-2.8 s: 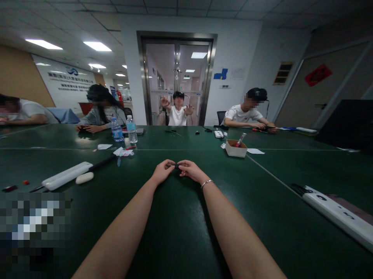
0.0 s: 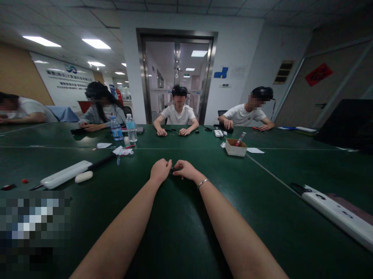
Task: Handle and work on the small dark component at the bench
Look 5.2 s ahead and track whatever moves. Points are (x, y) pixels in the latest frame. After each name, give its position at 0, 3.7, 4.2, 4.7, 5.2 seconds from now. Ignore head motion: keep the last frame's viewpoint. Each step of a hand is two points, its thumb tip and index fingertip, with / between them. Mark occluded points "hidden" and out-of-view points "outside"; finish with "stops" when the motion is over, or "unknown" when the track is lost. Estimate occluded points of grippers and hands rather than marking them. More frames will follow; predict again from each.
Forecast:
small black component with metal tip: (173, 170) (341, 249) stops
left hand: (172, 160)/(169, 169) (176, 165)/(175, 164) (170, 157)/(170, 158) (173, 163)/(172, 160) (174, 161)/(172, 161)
right hand: (173, 174)/(175, 169) (258, 194)/(248, 172) (168, 157)/(167, 164) (174, 162)/(176, 158) (177, 159)/(177, 158)

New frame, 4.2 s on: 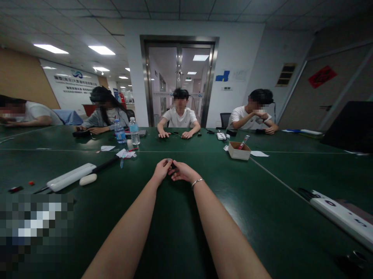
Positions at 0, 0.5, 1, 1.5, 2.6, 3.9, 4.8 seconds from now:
right hand: (171, 161)/(170, 168) (177, 166)/(179, 162) (180, 163)/(180, 161) stops

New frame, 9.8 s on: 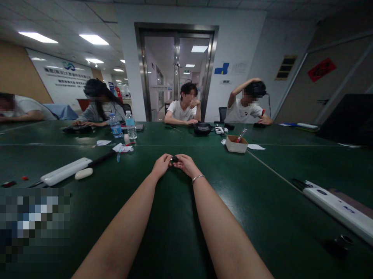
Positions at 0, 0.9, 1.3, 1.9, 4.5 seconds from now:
small black component with metal tip: (343, 244) (343, 244) (343, 244) (343, 244) (284, 221)
right hand: (177, 157)/(176, 156) (177, 157)/(176, 156) (177, 156)/(176, 156) (177, 156)/(177, 156) (271, 215)/(271, 215)

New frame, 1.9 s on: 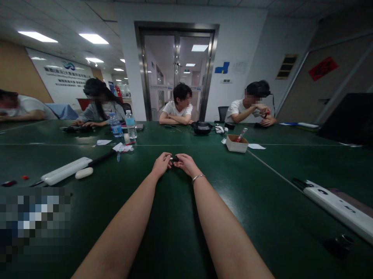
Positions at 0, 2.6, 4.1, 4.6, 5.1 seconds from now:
small black component with metal tip: (343, 244) (284, 221) (181, 176) (179, 169) (179, 160)
right hand: (177, 156)/(177, 156) (271, 214)/(272, 215) (171, 166)/(177, 166) (175, 173)/(175, 173) (174, 152)/(173, 155)

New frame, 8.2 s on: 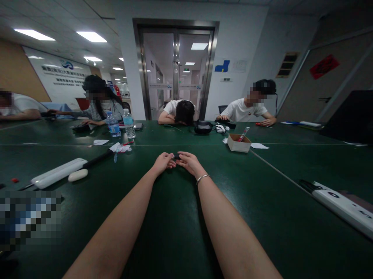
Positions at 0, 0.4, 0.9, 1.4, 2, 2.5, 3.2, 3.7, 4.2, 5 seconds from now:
left hand: (174, 153)/(172, 157) (172, 152)/(171, 160) (171, 153)/(170, 159) (173, 158)/(171, 156) (173, 156)/(171, 163) (172, 154)/(168, 164) (174, 158)/(171, 160) (173, 157)/(172, 157) stops

